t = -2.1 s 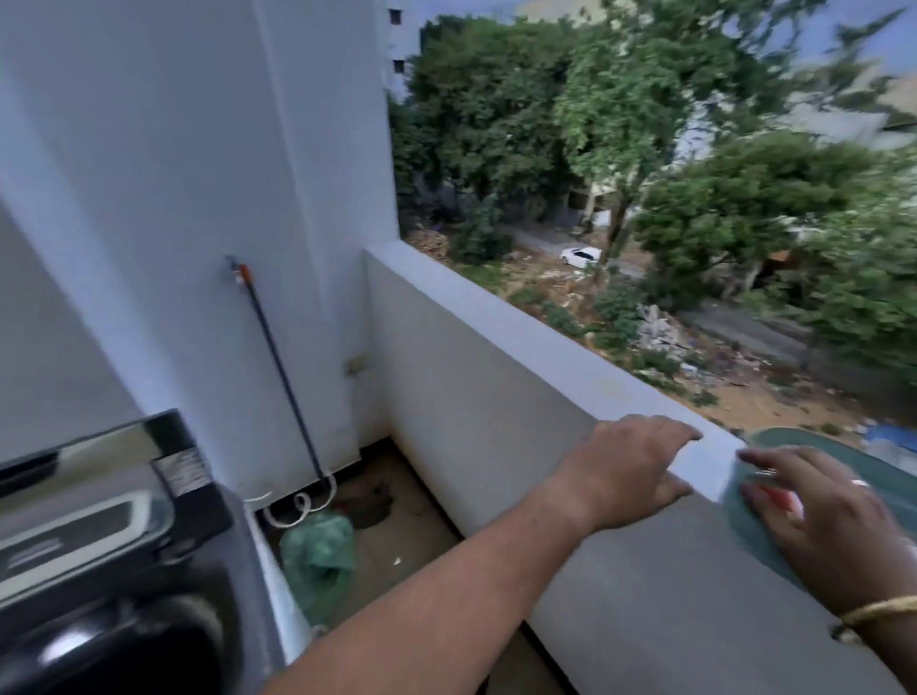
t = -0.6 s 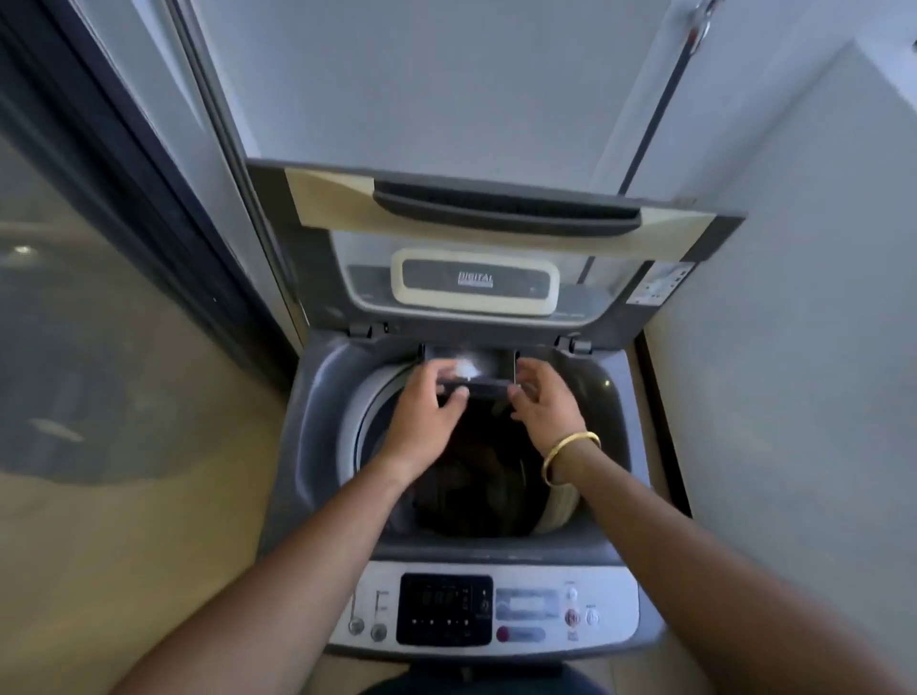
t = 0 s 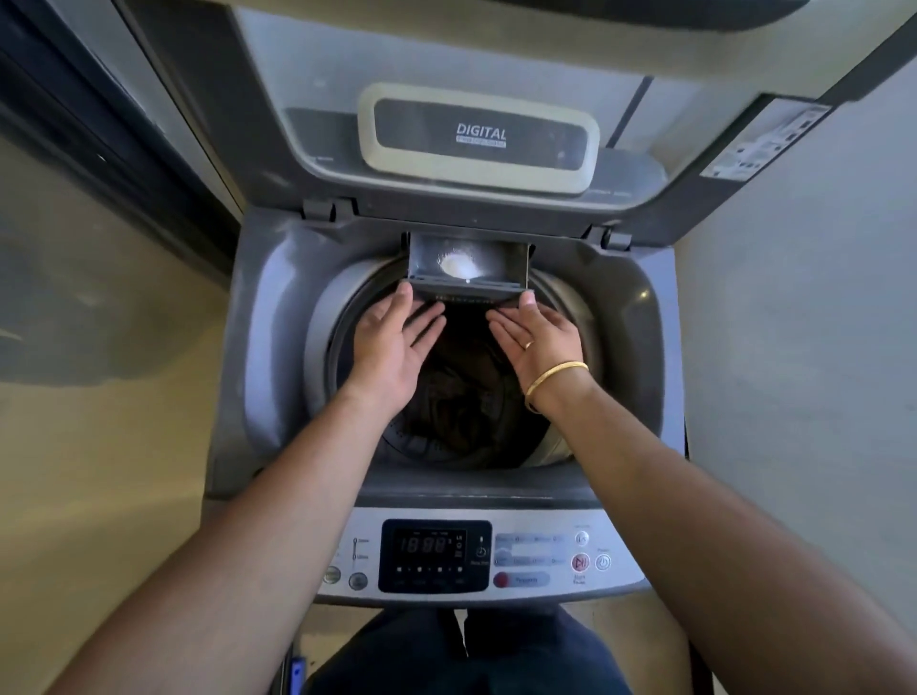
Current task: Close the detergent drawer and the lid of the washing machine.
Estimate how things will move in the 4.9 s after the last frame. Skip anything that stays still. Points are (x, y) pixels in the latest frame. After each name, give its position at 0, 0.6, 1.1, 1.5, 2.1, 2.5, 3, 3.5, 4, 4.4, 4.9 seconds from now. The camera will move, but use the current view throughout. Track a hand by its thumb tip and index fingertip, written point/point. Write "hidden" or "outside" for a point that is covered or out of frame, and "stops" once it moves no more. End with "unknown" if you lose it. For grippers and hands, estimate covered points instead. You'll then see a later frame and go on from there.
folding washing machine lid with glass window: (480, 107) (480, 107) (480, 107) (480, 107) (480, 107) (480, 107) (495, 105) (497, 102) (499, 195) (476, 320) (457, 332)
left hand: (408, 288)/(416, 293) (408, 283)/(419, 286) (410, 251)/(422, 258) (409, 245)/(424, 256) (419, 262)/(418, 261) (472, 36)/(444, 0) outside outside (478, 198)/(454, 232) (432, 469)/(437, 480) (420, 457)/(431, 461)
right hand: (526, 298)/(513, 308) (527, 292)/(514, 303) (523, 258)/(511, 273) (521, 255)/(512, 268) (539, 262)/(538, 264) (657, 64)/(668, 28) outside outside (626, 225)/(616, 240) (527, 469)/(523, 475) (501, 452)/(496, 453)

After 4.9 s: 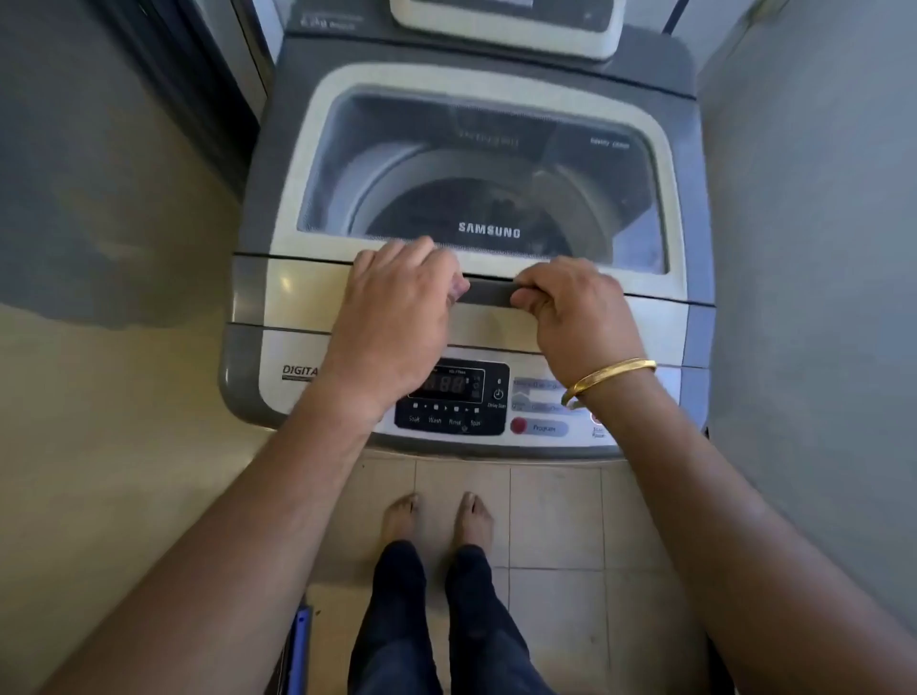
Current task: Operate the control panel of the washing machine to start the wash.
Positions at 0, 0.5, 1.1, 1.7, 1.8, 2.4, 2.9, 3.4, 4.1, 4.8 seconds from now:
folding washing machine lid with glass window: (480, 186) (466, 226) (474, 239) stops
left hand: (441, 281)/(451, 295) (449, 274)/(443, 268) (310, 289)/(313, 275) (341, 302)/(326, 300) (344, 303)/(328, 305) (352, 304)/(335, 327) (352, 299)/(326, 335) (346, 297)/(324, 338) (339, 292)/(324, 336) (333, 291)/(321, 336)
right hand: (523, 288)/(517, 295) (521, 285)/(517, 277) (659, 438)/(627, 421) (664, 443)/(633, 424) (662, 448)/(634, 424) (562, 442)/(543, 422) (555, 445)/(535, 423) (551, 447)/(531, 425) (388, 439)/(366, 401) (387, 438)/(365, 402)

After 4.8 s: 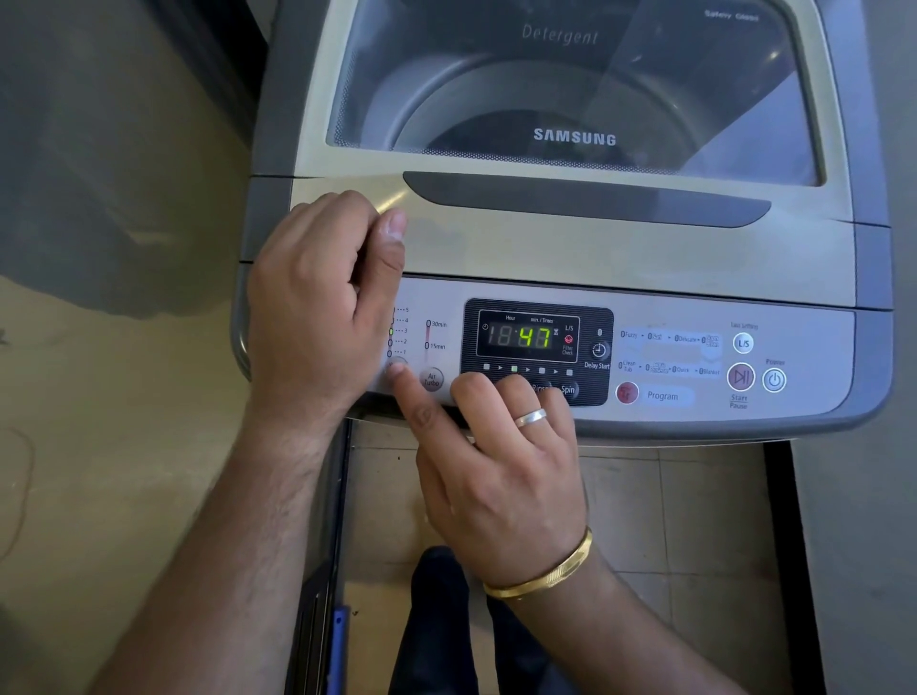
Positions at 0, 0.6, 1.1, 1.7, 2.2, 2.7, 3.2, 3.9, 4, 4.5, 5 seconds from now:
left hand: (376, 201)/(361, 267) (380, 202)/(364, 267) (371, 208)/(356, 266) (375, 209)/(357, 273) (378, 211)/(353, 279) (372, 212)/(353, 251) (374, 214)/(359, 261) (376, 216)/(357, 258) (378, 217)/(357, 266) (385, 210)/(357, 270) (395, 211)/(362, 280)
right hand: (451, 407)/(421, 358) (528, 427)/(500, 392) (543, 423)/(509, 383) (542, 427)/(507, 386) (551, 431)/(595, 379) (551, 429)/(610, 381) (618, 428)/(740, 374) (646, 426)/(760, 378) (644, 426)/(759, 378) (643, 429)/(749, 380) (725, 402)/(751, 375)

